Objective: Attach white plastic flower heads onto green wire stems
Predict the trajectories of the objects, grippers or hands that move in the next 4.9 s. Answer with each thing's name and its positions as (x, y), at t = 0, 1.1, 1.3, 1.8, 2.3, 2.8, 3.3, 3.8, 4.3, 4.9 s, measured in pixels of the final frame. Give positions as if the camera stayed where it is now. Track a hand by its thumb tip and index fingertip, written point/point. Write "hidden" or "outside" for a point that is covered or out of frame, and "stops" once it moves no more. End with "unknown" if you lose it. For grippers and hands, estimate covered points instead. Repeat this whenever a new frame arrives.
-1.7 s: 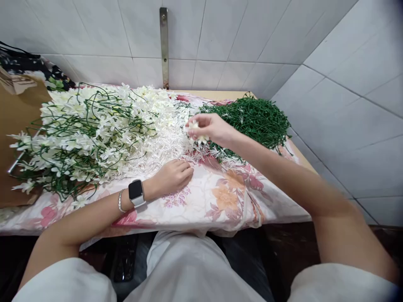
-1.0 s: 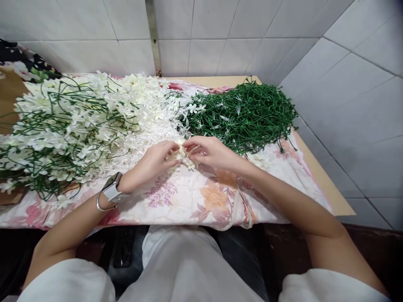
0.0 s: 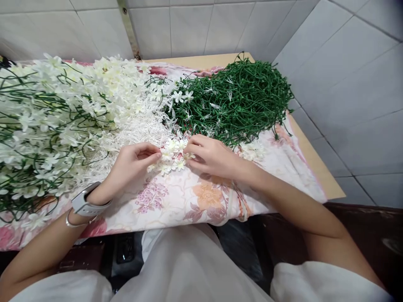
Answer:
small white plastic stamen: hidden hidden (197, 139) (196, 139) (202, 133) (197, 137) (205, 134) hidden hidden hidden
left hand: (162, 156)/(162, 155) (161, 155)/(157, 155) (162, 155)/(157, 154) (162, 154)/(163, 152) (162, 153)/(161, 152) (165, 155)/(163, 155) (166, 157)/(165, 157) (165, 157)/(163, 160) (162, 153)/(163, 152) (172, 163)/(173, 161)
right hand: (187, 159)/(186, 157) (200, 143)/(199, 143) (202, 139)/(199, 142) (201, 135)/(195, 137) (202, 131)/(202, 130) (202, 135)/(198, 136) (214, 131)/(211, 133) (253, 148)/(253, 143) (194, 149)/(194, 153) (180, 160)/(178, 163)

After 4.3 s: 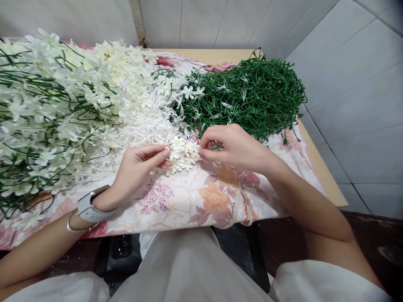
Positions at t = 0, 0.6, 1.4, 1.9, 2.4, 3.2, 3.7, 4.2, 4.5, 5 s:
white plastic flower head: hidden (181, 161) (184, 164) (181, 169) (181, 169) (227, 124) (215, 131) (204, 150) (198, 161) (186, 182)
green wire stem: hidden hidden hidden hidden hidden hidden hidden (188, 178) (185, 173) (186, 160)
left hand: (172, 153)/(171, 151) (182, 165)/(181, 162) (182, 168)/(182, 169) (177, 171)/(177, 176) (175, 172)/(175, 178) (170, 166)/(172, 168) (173, 164)/(175, 165) (186, 176)/(190, 162) (183, 170)/(184, 168) (181, 170)/(183, 161)
right hand: (204, 150)/(203, 154) (190, 162)/(188, 165) (188, 167)/(191, 161) (186, 167)/(183, 169) (186, 169)/(183, 173) (230, 123)/(232, 124) (216, 135)/(218, 132) (186, 206)/(181, 210) (183, 207)/(180, 211) (195, 183)/(193, 188)

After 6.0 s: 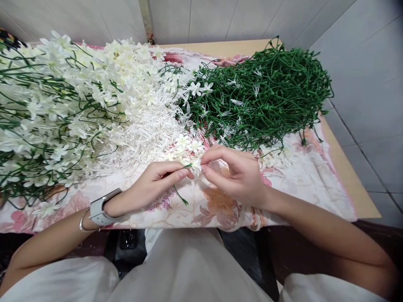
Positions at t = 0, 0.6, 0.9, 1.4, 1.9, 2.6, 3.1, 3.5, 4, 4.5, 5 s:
white plastic flower head: (196, 165) (194, 168) (192, 171) (189, 168) (189, 169) (189, 173) (189, 176) (199, 187) stops
green wire stem: (174, 185) (172, 188) (171, 196) (182, 181) (181, 184) (179, 191) (179, 192) (180, 189) (178, 182) stops
left hand: (188, 173)/(193, 180) (185, 171)/(190, 177) (184, 175)/(188, 174) (183, 172)/(184, 177) (183, 171)/(183, 174) (185, 175)/(184, 181) (186, 177)/(185, 182) (191, 187)/(192, 187) (188, 181)/(194, 170) (184, 172)/(181, 172) (187, 170)/(177, 170)
right hand: (205, 165)/(204, 169) (201, 168)/(200, 173) (199, 170)/(198, 174) (195, 168)/(193, 168) (197, 168)/(194, 170) (195, 173)/(193, 176) (195, 176)/(193, 178) (216, 145)/(216, 150) (212, 150)/(216, 156) (211, 152)/(213, 152) (212, 157)/(211, 157)

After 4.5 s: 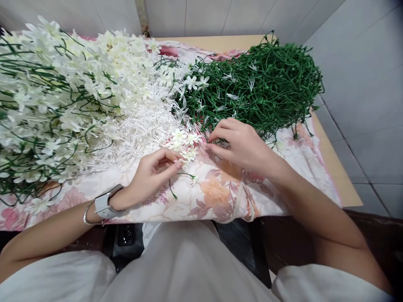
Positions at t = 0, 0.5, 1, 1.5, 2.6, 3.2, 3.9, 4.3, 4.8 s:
white plastic flower head: (188, 155) (186, 158) (186, 161) (187, 158) (187, 162) (186, 160) (187, 160) (186, 162) (188, 165)
small white plastic stamen: (205, 145) (201, 147) (191, 162) (192, 158) (193, 161) (189, 162) hidden hidden hidden
left hand: (181, 165)/(178, 166) (184, 163)/(174, 164) (185, 166)/(179, 165) (183, 161)/(181, 157) (183, 165)/(179, 157) (185, 168)/(180, 157) (183, 166)/(178, 158) (181, 168)/(181, 161) (180, 168)/(182, 161)
right hand: (207, 145)/(210, 146) (208, 150)/(208, 149) (196, 159)/(192, 165) (197, 156)/(196, 164) (193, 161)/(192, 166) (192, 162)/(189, 168) (190, 164)/(191, 166) stops

